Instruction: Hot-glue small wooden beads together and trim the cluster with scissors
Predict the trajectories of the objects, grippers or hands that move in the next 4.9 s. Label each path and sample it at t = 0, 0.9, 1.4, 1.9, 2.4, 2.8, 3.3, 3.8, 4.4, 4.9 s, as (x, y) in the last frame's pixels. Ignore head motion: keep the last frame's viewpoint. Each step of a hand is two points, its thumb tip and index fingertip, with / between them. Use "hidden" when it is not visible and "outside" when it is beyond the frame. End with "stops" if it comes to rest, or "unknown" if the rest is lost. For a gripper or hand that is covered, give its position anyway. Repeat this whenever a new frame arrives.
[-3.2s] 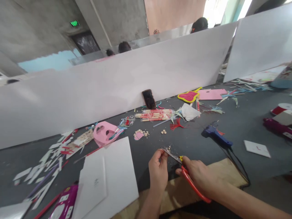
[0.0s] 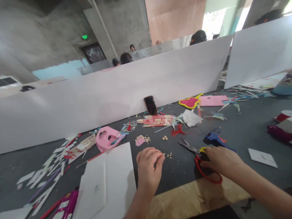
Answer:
red and yellow handled scissors: (201, 158) (200, 150) (200, 150) (200, 150) (200, 150) (200, 150) (199, 155) (201, 158) (204, 165) (190, 176)
small wooden bead cluster: (163, 155) (168, 149) (168, 150) (168, 149) (167, 150) (167, 150) (166, 149) (165, 150) (166, 151) (164, 154)
left hand: (161, 155)/(163, 156) (168, 150)/(168, 152) (169, 149)/(168, 153) (168, 147)/(168, 150) (168, 147)/(169, 152) (167, 149)/(168, 152) (164, 149)/(165, 151) (165, 151)/(164, 152) (165, 152)/(162, 152) unknown
right hand: (201, 158)/(207, 159) (169, 149)/(170, 153) (168, 150)/(171, 155) (169, 150)/(170, 154) (167, 149)/(171, 154) (166, 147)/(170, 152) (195, 153)/(191, 146) (206, 162)/(202, 151) (202, 174)/(194, 149) (188, 184)/(182, 159)

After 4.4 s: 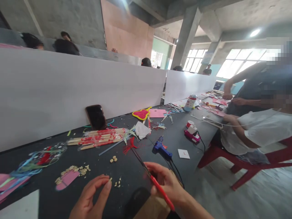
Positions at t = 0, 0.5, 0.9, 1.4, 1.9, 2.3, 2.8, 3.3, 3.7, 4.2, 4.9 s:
red and yellow handled scissors: (151, 178) (139, 198) (136, 201) (135, 207) (133, 209) (133, 208) (134, 210) (133, 210) (133, 210) (136, 209) (136, 206)
small wooden bead cluster: (111, 179) (108, 186) (105, 192) (109, 196) (107, 199) (107, 200) (107, 201) (107, 201) (105, 203) (108, 200) (108, 201)
right hand: (149, 194)/(143, 164) (136, 213)/(132, 180) (133, 216)/(127, 190) (132, 217)/(125, 191) (131, 212)/(123, 192) (130, 216)/(123, 193) outside/(123, 193) (129, 215)/(123, 195) outside/(123, 194) (134, 211)/(125, 198) outside/(127, 187)

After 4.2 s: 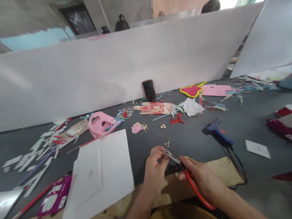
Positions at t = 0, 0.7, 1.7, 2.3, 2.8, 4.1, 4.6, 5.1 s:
red and yellow handled scissors: (187, 171) (188, 169) (209, 144) (209, 144) (209, 144) (218, 146) (188, 174) (185, 174)
small wooden bead cluster: (164, 153) (164, 154) (174, 153) (179, 162) (180, 165) (163, 154) (166, 154) (164, 155)
left hand: (168, 153)/(171, 158) (167, 151)/(169, 153) (172, 153)/(173, 156) (175, 159)/(178, 162) (179, 161)/(180, 170) (162, 153)/(162, 154) (167, 153)/(166, 154) (167, 153)/(168, 155)
right hand: (183, 171)/(175, 159) (182, 178)/(177, 152) (193, 151)/(189, 150) (179, 158)/(182, 165) (182, 162)/(183, 170) (215, 149)/(213, 133) (183, 176)/(177, 159) (180, 174)/(175, 157)

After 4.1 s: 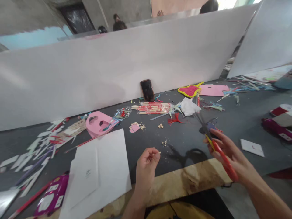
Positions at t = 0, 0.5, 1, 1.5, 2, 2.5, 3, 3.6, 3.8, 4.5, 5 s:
red and yellow handled scissors: (214, 145) (184, 172) (181, 172) (179, 170) (180, 171) (179, 171) (181, 171) (180, 165) (191, 149) (196, 139) (200, 141)
left hand: (159, 152)/(159, 153) (163, 151)/(162, 152) (163, 152)/(165, 154) (159, 152)/(162, 153) (158, 153)/(163, 155) (158, 151)/(162, 152) (161, 151)/(165, 155) (159, 149)/(163, 152) (155, 150)/(157, 152) (154, 145)/(158, 144) (158, 145)/(162, 145)
right hand: (210, 148)/(209, 131) (179, 174)/(173, 158) (176, 172)/(172, 156) (174, 172)/(170, 156) (174, 177)/(171, 156) (173, 169)/(170, 161) (174, 175)/(171, 157) (173, 166)/(172, 160) (186, 148)/(187, 139) (201, 140)/(195, 137) (176, 149)/(171, 148)

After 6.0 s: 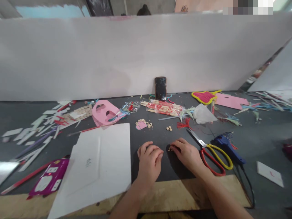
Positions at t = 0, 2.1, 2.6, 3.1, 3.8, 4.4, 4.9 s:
left hand: (159, 152)/(163, 153) (197, 159)/(219, 161) outside (185, 174)/(186, 160) (145, 170)/(147, 156) (145, 170)/(149, 162) (146, 173)/(151, 167)
right hand: (172, 145)/(171, 146) (179, 216)/(170, 192) unknown

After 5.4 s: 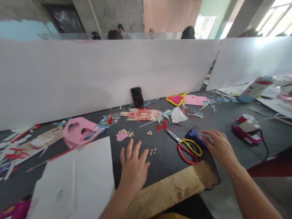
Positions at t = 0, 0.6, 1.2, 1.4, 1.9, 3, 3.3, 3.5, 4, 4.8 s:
blue hot glue gun: (197, 137) (208, 132) (183, 152) (193, 145) (184, 154) (178, 153) (177, 154) (176, 155) (200, 133) (202, 136)
left hand: (146, 160)/(148, 151) (144, 162)/(146, 156) (179, 169)/(176, 147) (156, 156)/(154, 143) (148, 154)/(150, 155) (148, 150)/(147, 148) (147, 149)/(146, 148) (146, 149)/(146, 148) (147, 151)/(146, 148) (143, 148)/(144, 148)
right hand: (201, 135)/(197, 132) (208, 134)/(206, 131) (185, 156)/(182, 158) (193, 151)/(188, 151) (183, 158)/(179, 156) (178, 158)/(173, 160) (177, 160)/(172, 160) (176, 161)/(173, 151) (202, 138)/(203, 127) (184, 142)/(186, 138)

